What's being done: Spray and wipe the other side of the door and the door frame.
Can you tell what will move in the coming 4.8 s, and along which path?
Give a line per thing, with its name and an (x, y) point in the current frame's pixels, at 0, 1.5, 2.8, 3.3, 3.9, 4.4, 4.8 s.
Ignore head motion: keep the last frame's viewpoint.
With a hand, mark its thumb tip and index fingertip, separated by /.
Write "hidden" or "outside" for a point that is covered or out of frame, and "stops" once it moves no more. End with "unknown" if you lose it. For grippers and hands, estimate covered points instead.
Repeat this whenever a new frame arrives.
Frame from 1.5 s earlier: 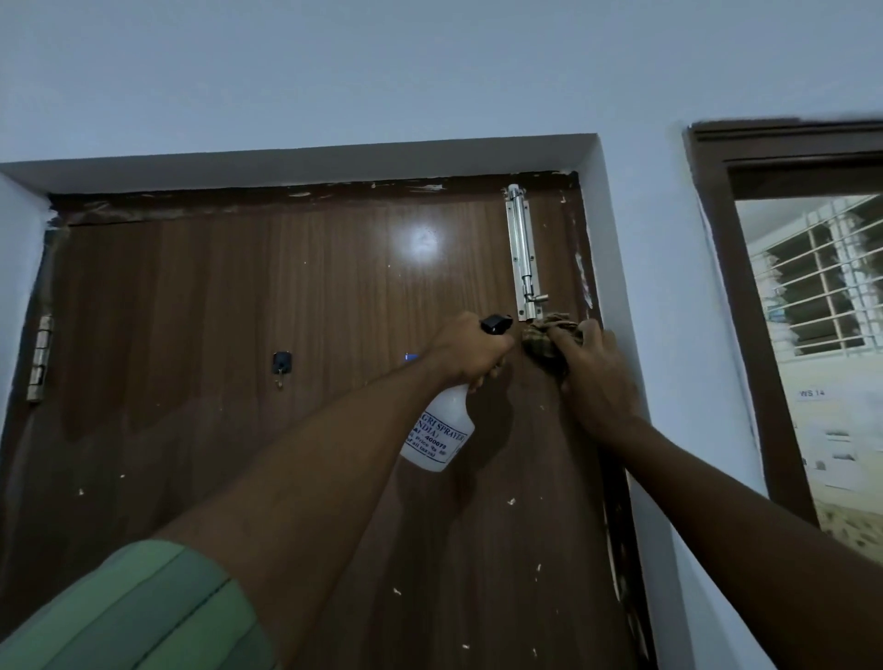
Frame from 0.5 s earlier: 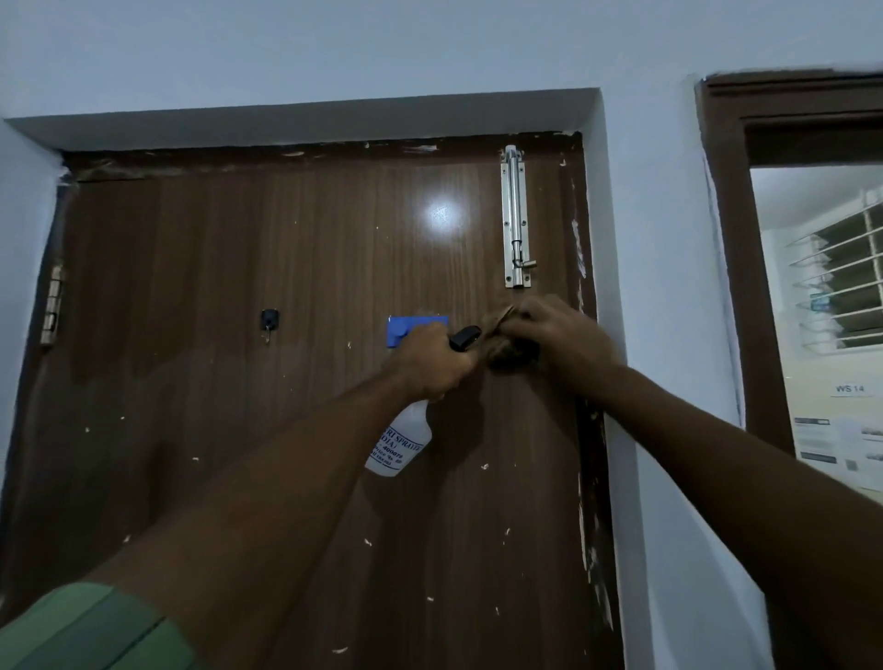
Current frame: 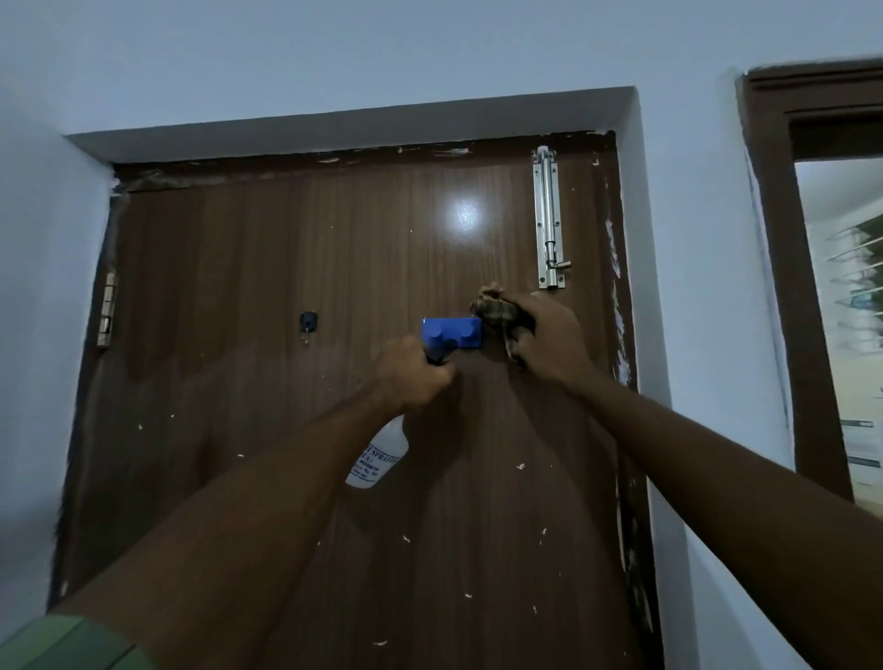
white spray bottle with black trigger: (389, 435) (351, 381) (445, 407) (444, 435) (381, 465) (264, 447) (210, 443)
brown checked cloth: (499, 316) (394, 350) (545, 362) (555, 378) (500, 354) (363, 305) (366, 317)
left hand: (448, 367)/(442, 374) (388, 300)/(386, 329) (490, 323)/(489, 348) (493, 355)/(489, 374) (436, 386)/(428, 405) (317, 369)/(311, 390) (277, 372)/(263, 391)
right hand: (522, 334)/(503, 301) (408, 354)/(402, 334) (545, 385)/(529, 362) (556, 400)/(549, 377) (513, 384)/(505, 356) (379, 337)/(368, 307) (378, 343)/(367, 317)

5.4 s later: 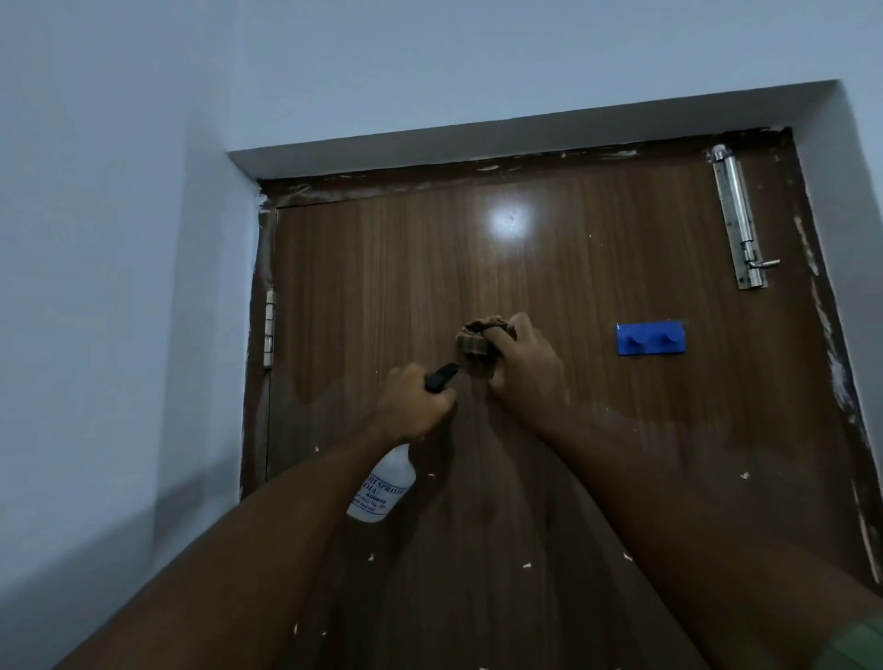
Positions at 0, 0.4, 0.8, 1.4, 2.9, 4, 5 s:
white spray bottle with black trigger: (393, 467) (377, 476) (313, 477) (246, 496) (228, 508) (210, 623) (289, 563)
brown checked cloth: (484, 340) (476, 350) (431, 346) (340, 430) (295, 364) (282, 470) (359, 422)
left hand: (447, 391)/(437, 408) (433, 399)/(421, 410) (367, 390)/(357, 414) (303, 407)/(300, 427) (261, 406)/(265, 431) (262, 509)/(262, 538) (332, 475)/(327, 497)
right hand: (497, 360)/(494, 337) (487, 384)/(482, 355) (443, 387)/(437, 348) (363, 445)/(338, 414) (302, 402)/(284, 369) (297, 478)/(273, 460) (390, 434)/(367, 411)

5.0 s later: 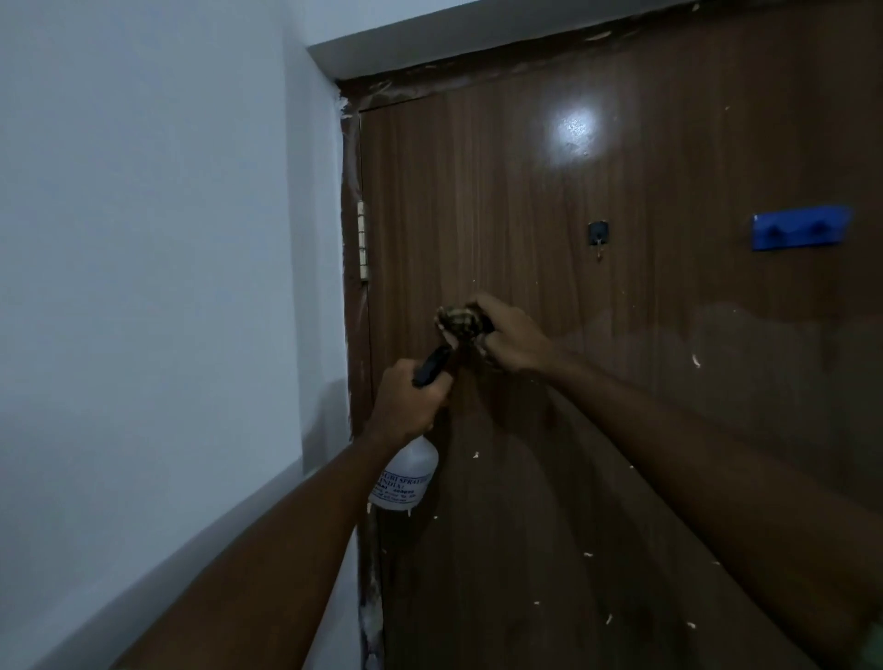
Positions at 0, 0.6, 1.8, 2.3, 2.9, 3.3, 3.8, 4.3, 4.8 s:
white spray bottle with black trigger: (411, 453) (430, 424) (483, 442) (538, 437) (587, 429) (625, 433) (663, 431) (726, 429) (817, 413)
brown checked cloth: (464, 329) (484, 352) (557, 304) (612, 294) (649, 371) (693, 360) (731, 381) (799, 370) outside
left hand: (443, 377)/(439, 398) (459, 346)/(460, 367) (523, 364)/(524, 387) (569, 355)/(573, 379) (620, 345)/(617, 373) (656, 350)/(658, 376) (698, 346)/(704, 372) (772, 340)/(770, 370) (860, 318)/(866, 344)
right hand: (495, 340)/(471, 318) (493, 380)/(476, 342) (565, 330)/(562, 299) (633, 316)/(616, 286) (643, 392)/(640, 366) (705, 378)/(696, 353) (733, 395)/(733, 373) (804, 382)/(797, 363) outside

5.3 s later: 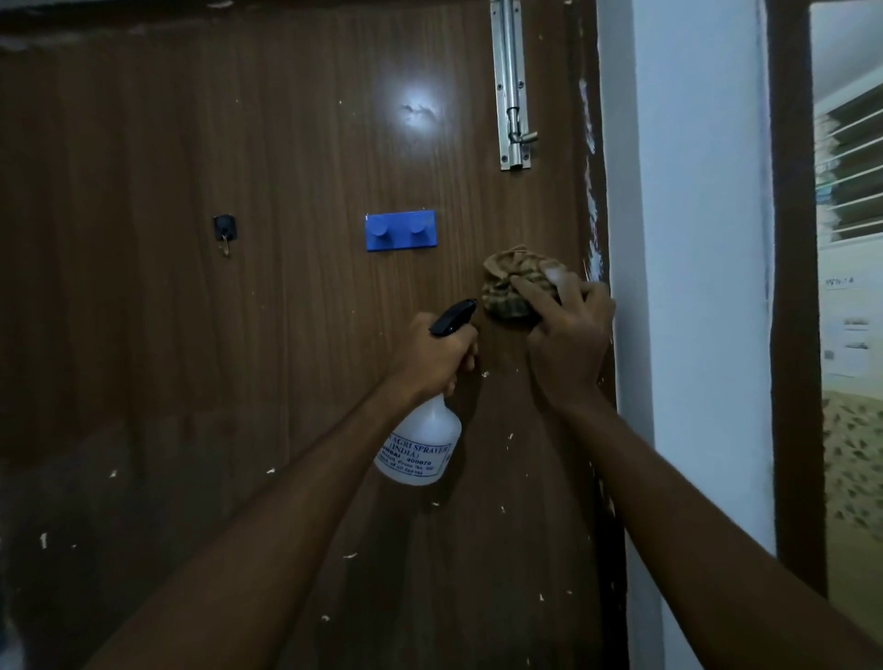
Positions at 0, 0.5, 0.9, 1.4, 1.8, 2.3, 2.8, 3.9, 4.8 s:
white spray bottle with black trigger: (426, 424) (455, 441) (465, 450) (468, 480) (455, 509) (449, 513) (403, 506) (330, 512) (289, 529)
brown checked cloth: (520, 285) (536, 266) (538, 310) (547, 347) (541, 360) (511, 354) (473, 342) (415, 437) (371, 411)
left hand: (469, 333)/(471, 358) (507, 353)/(505, 372) (512, 362)/(501, 384) (506, 385)/(504, 412) (493, 411)/(489, 438) (482, 414)/(476, 442) (436, 406)/(432, 434) (370, 414)/(362, 449) (328, 429)/(320, 462)
right hand: (560, 302)/(532, 277) (578, 281)/(545, 256) (581, 346)/(549, 304) (570, 386)/(560, 346) (555, 387)/(548, 354) (530, 382)/(518, 351) (495, 374)/(480, 339) (428, 463)/(421, 424) (386, 441)/(374, 404)

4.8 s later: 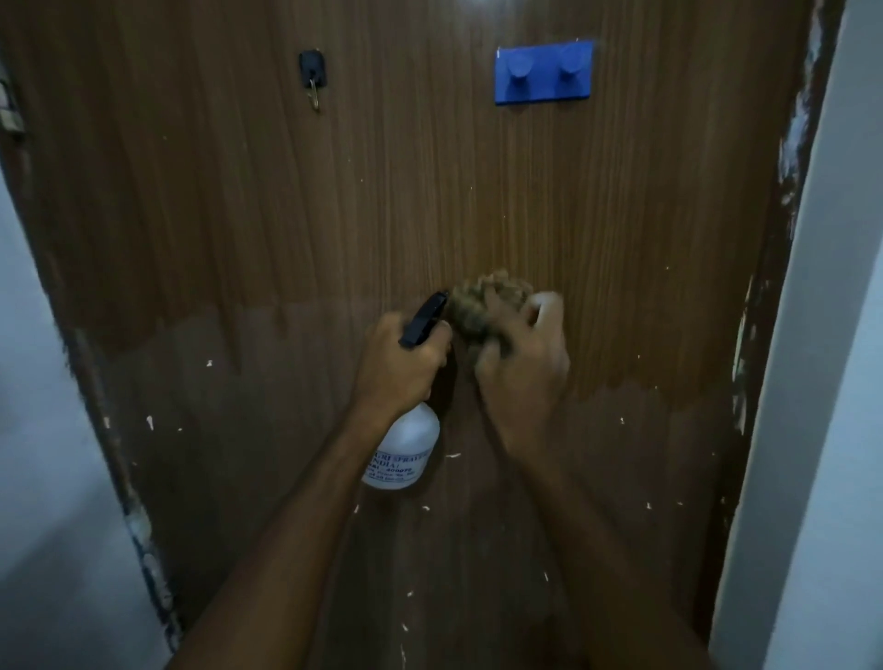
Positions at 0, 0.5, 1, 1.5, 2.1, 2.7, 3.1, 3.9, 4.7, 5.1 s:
white spray bottle with black trigger: (406, 428) (328, 429) (293, 452) (253, 436) (215, 448) (180, 455) (159, 466) (98, 467) (60, 476) (35, 486)
brown checked cloth: (487, 309) (426, 325) (402, 291) (354, 308) (306, 383) (273, 338) (250, 370) (190, 301) (132, 322) (109, 343)
left hand: (441, 327)/(432, 362) (372, 328)/(360, 363) (362, 376)/(327, 404) (293, 340)/(282, 372) (259, 352)/(249, 384) (225, 359)/(214, 389) (206, 369)/(196, 400) (140, 370)/(140, 400) (100, 376)/(102, 400) (68, 381)/(73, 408)
right hand: (504, 344)/(490, 302) (438, 355)/(427, 314) (419, 322)/(408, 283) (368, 341)/(358, 295) (316, 405)/(301, 373) (284, 368)/(271, 332) (261, 390)/(247, 359) (204, 330)/(196, 294) (144, 342)/(140, 319) (110, 363)/(111, 346)

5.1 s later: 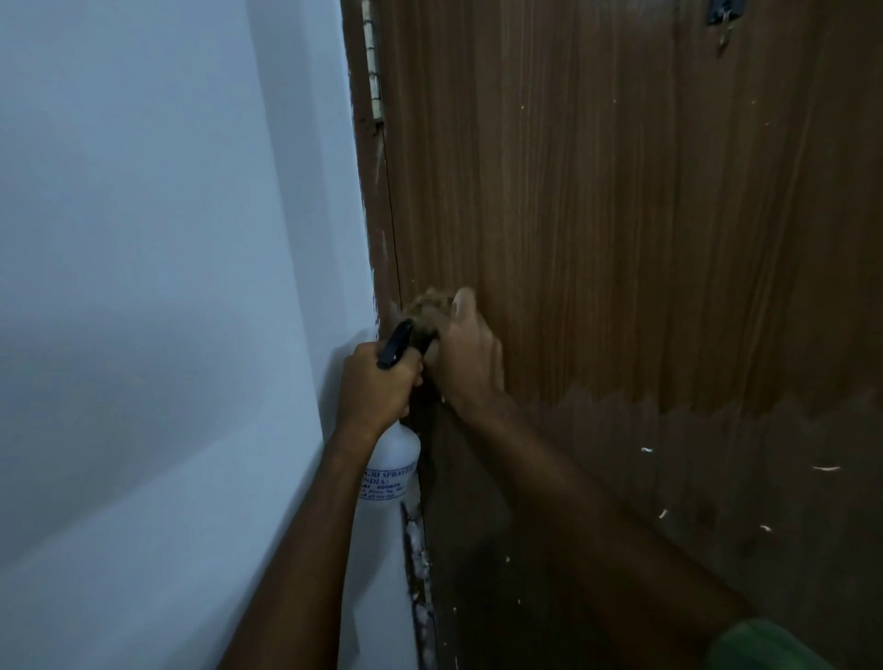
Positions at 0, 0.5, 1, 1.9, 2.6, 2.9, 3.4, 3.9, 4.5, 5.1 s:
white spray bottle with black trigger: (392, 443) (392, 456) (394, 481) (396, 515) (401, 514) (414, 523) (440, 513) (462, 522) (494, 524) (518, 520)
brown checked cloth: (429, 316) (412, 291) (421, 308) (427, 409) (437, 402) (457, 413) (478, 390) (507, 386) (541, 404) (575, 474)
left hand: (412, 348)/(418, 374) (402, 358)/(410, 385) (414, 387)/(412, 417) (405, 421)/(410, 450) (411, 423)/(421, 448) (426, 432)/(434, 452) (454, 424)/(462, 445) (476, 433)/(483, 455) (504, 434)/(508, 461) (533, 432)/(537, 463)
right hand: (430, 335)/(429, 320) (423, 306)/(421, 283) (446, 325)/(434, 303) (417, 427)/(417, 409) (448, 423)/(440, 402) (468, 423)/(465, 406) (496, 412)/(491, 388) (524, 417)/(520, 381) (552, 436)/(558, 400) (583, 496)/(591, 459)

